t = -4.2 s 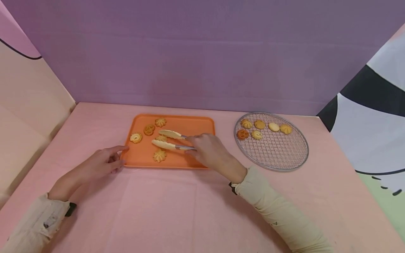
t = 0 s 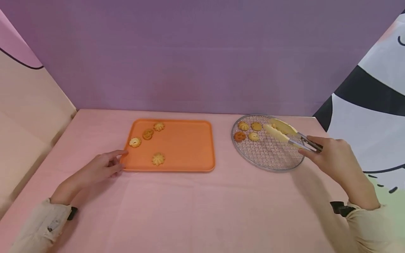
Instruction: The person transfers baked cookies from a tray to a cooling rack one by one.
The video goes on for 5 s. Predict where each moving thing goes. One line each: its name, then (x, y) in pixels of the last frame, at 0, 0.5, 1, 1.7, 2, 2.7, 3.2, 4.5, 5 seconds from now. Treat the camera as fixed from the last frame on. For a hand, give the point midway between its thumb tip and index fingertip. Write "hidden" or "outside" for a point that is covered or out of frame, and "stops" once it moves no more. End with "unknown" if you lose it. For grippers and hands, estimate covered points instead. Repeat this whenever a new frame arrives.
metal tongs with cream tips: (292, 138) (298, 143) (288, 142) (290, 137) (284, 137) (254, 151) (225, 159) (188, 158) (183, 164)
golden swirl cookie: (274, 126) (281, 133) (273, 135) (274, 139) stops
left hand: (137, 159) (138, 159) (137, 160) (136, 168) stops
right hand: (306, 145) (310, 150) (300, 151) (302, 146) (296, 145) (270, 155) (243, 163) (206, 158) (202, 164)

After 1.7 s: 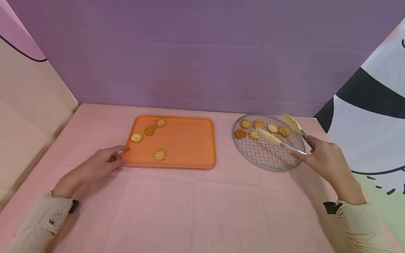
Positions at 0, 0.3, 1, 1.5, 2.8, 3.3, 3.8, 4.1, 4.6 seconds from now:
metal tongs with cream tips: (290, 138) (283, 137) (251, 148) (222, 153) (187, 150) (182, 154) (179, 157) (179, 157) (183, 154)
right hand: (300, 147) (294, 146) (266, 153) (239, 158) (204, 151) (200, 157) (198, 160) (198, 160) (201, 158)

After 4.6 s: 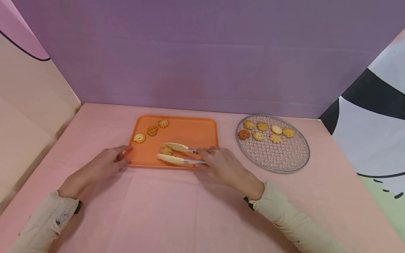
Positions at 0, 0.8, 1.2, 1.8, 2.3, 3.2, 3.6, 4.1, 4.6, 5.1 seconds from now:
metal tongs with cream tips: (186, 155) (203, 156) (213, 156) (232, 155) (246, 154) (292, 151) (307, 152) (311, 153) stops
golden swirl cookie: (166, 151) (182, 150) (193, 149) (211, 146) (225, 143) (274, 137) (290, 138) (294, 140) (296, 142) (294, 145)
right hand: (205, 159) (222, 161) (230, 161) (249, 162) (263, 162) (305, 161) (318, 162) (323, 164) (324, 165) (326, 164)

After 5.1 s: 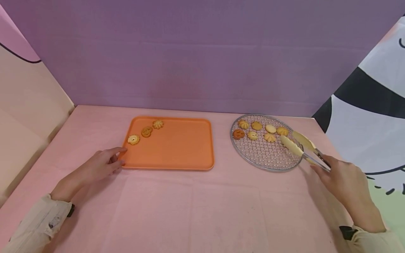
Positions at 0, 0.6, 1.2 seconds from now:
metal tongs with cream tips: (308, 151) (298, 147) (280, 144)
right hand: (320, 162) (309, 158) (294, 155)

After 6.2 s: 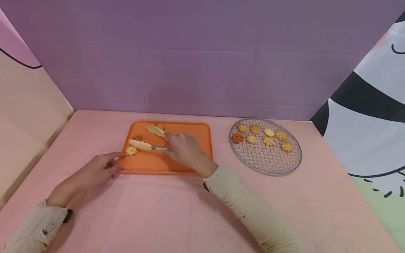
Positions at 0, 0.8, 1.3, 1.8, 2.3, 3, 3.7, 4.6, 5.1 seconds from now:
metal tongs with cream tips: (158, 141) (162, 140) (164, 142) (161, 144) (168, 142) (184, 147) (200, 151) (230, 153) (226, 161)
brown pretzel-shaped cookie: (138, 138) (145, 134) (143, 137) (143, 138) (149, 135) (162, 138) (178, 142) (205, 153) (205, 153)
right hand: (174, 147) (178, 144) (180, 146) (176, 149) (182, 146) (199, 150) (218, 157) (245, 161) (243, 166)

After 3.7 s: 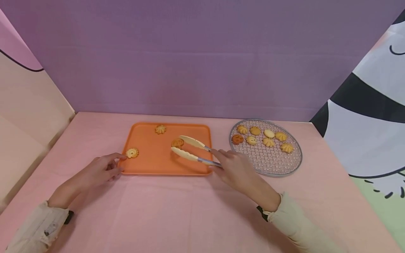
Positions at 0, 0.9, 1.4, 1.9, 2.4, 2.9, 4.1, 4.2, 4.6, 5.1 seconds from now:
metal tongs with cream tips: (201, 153) (230, 154) (226, 162) (224, 158) (233, 152) (230, 154) (220, 151) (217, 150) (217, 149) (235, 153)
brown pretzel-shaped cookie: (178, 143) (205, 154) (205, 154) (207, 151) (209, 144) (205, 146) (205, 146) (205, 146) (203, 145) (217, 145)
right hand: (218, 158) (245, 162) (243, 167) (243, 165) (248, 161) (245, 161) (236, 158) (234, 157) (233, 156) (251, 160)

